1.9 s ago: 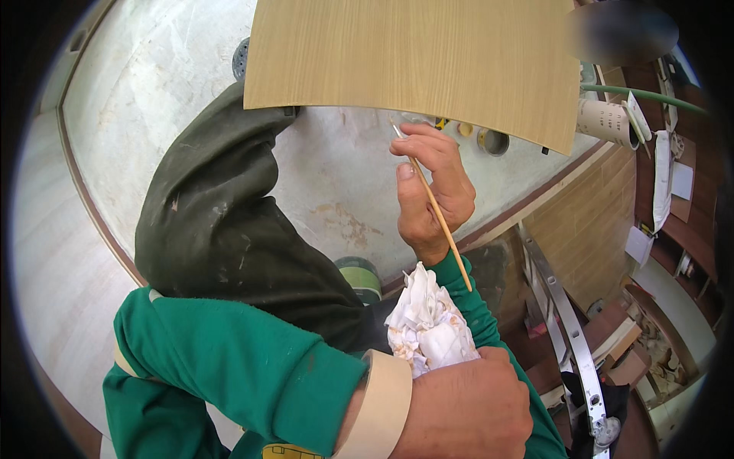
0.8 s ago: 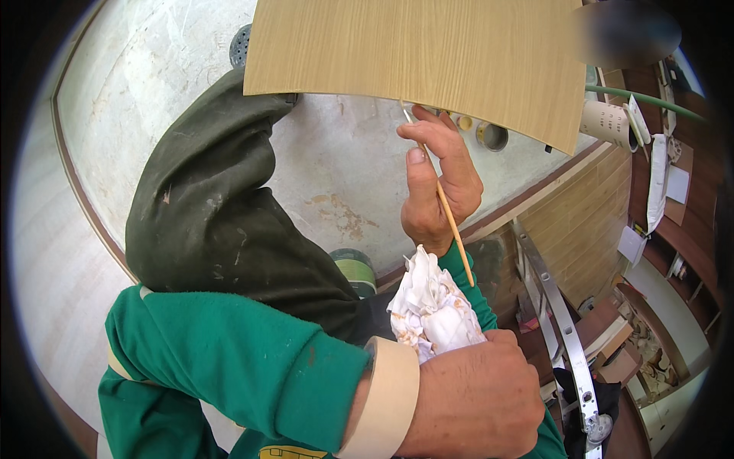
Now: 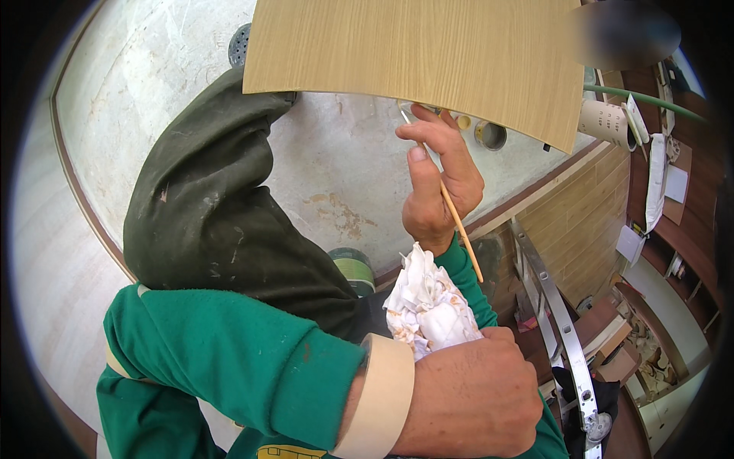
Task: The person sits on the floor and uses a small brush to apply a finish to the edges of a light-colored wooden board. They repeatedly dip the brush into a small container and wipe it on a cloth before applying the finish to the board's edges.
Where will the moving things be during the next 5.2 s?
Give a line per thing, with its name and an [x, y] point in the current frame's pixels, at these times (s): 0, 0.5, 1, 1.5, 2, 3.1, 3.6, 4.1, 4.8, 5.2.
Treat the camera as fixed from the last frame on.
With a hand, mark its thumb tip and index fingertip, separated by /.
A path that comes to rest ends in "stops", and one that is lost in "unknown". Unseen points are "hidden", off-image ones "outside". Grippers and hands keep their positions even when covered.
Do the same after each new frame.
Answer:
thin wooden-handled paintbrush: [445, 192] [447, 192] [486, 193] [461, 170] [460, 170] [499, 210] [468, 196] [475, 186] stops
stained white cloth: [429, 308] [426, 307] [421, 303] [429, 281] [431, 270] [418, 309] [417, 326] stops
left hand: [478, 424]/[470, 410] [478, 422]/[469, 410] [469, 406]/[470, 391] [478, 364]/[484, 346] [478, 347]/[483, 329] [476, 403]/[470, 384] [481, 444]/[477, 434] [489, 446]/[483, 434] stops
right hand: [416, 153]/[407, 130] [421, 153]/[408, 129] [470, 171]/[467, 166] [451, 155]/[450, 151] [451, 154]/[449, 151] [501, 199]/[480, 179] [444, 176]/[428, 151] [452, 164]/[438, 137] [446, 153]/[434, 129] [443, 151]/[432, 129]

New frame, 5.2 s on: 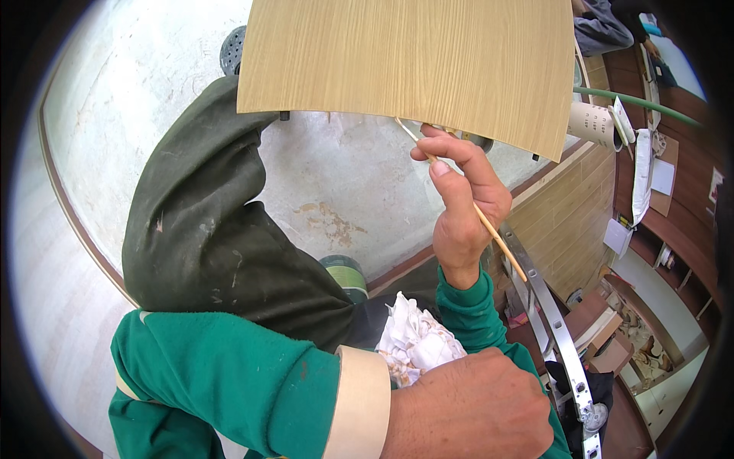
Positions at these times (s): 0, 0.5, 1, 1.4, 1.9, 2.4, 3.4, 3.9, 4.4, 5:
thin wooden-handled paintbrush: [467, 197] [468, 197] [472, 198] [472, 198] [472, 198] [479, 201] stops
right hand: [435, 168]/[423, 146] [437, 168]/[423, 146] [442, 169]/[430, 147] [440, 167]/[427, 146] [442, 167]/[429, 145] [448, 170]/[434, 150] [448, 165]/[435, 147] [447, 164]/[433, 149] [446, 162]/[433, 148] [454, 167]/[440, 149]

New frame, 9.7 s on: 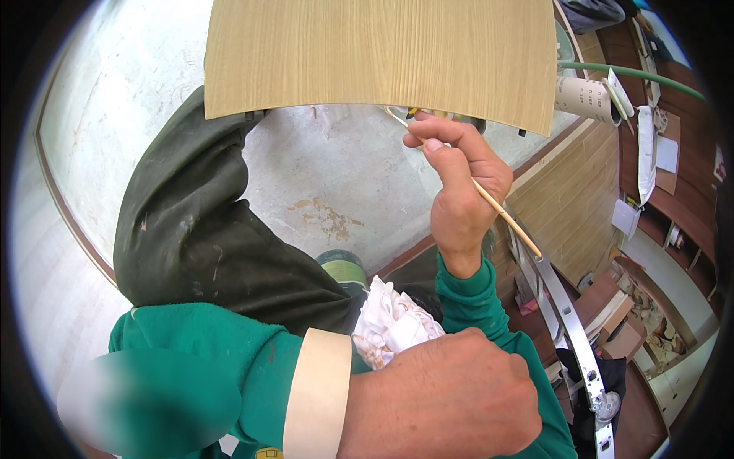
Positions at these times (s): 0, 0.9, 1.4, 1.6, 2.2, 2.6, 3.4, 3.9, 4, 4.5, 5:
thin wooden-handled paintbrush: [469, 177] [519, 308] [516, 315] [524, 318] [503, 237] [456, 164] [435, 147] [446, 157] [446, 158] [474, 179] [545, 192]
stained white cloth: [395, 325] [347, 153] [351, 150] [374, 208] [453, 264] [428, 265] [408, 269] [411, 268] [410, 265] [418, 268] [435, 289]
left hand: [481, 422]/[471, 404] [367, 112]/[368, 114] [368, 105]/[367, 105] [403, 196]/[393, 192] [462, 345]/[477, 330] [456, 346]/[461, 331] [455, 339]/[458, 323] [456, 340]/[457, 324] [454, 335]/[456, 321] [464, 340]/[466, 325] [469, 375]/[474, 354]
right hand: [428, 145]/[414, 132] [513, 292]/[507, 272] [512, 296]/[506, 281] [523, 298]/[517, 281] [495, 219]/[489, 209] [443, 149]/[437, 143] [427, 138]/[427, 133] [436, 147]/[433, 142] [436, 148]/[433, 143] [467, 162]/[456, 155] [532, 176]/[527, 159]

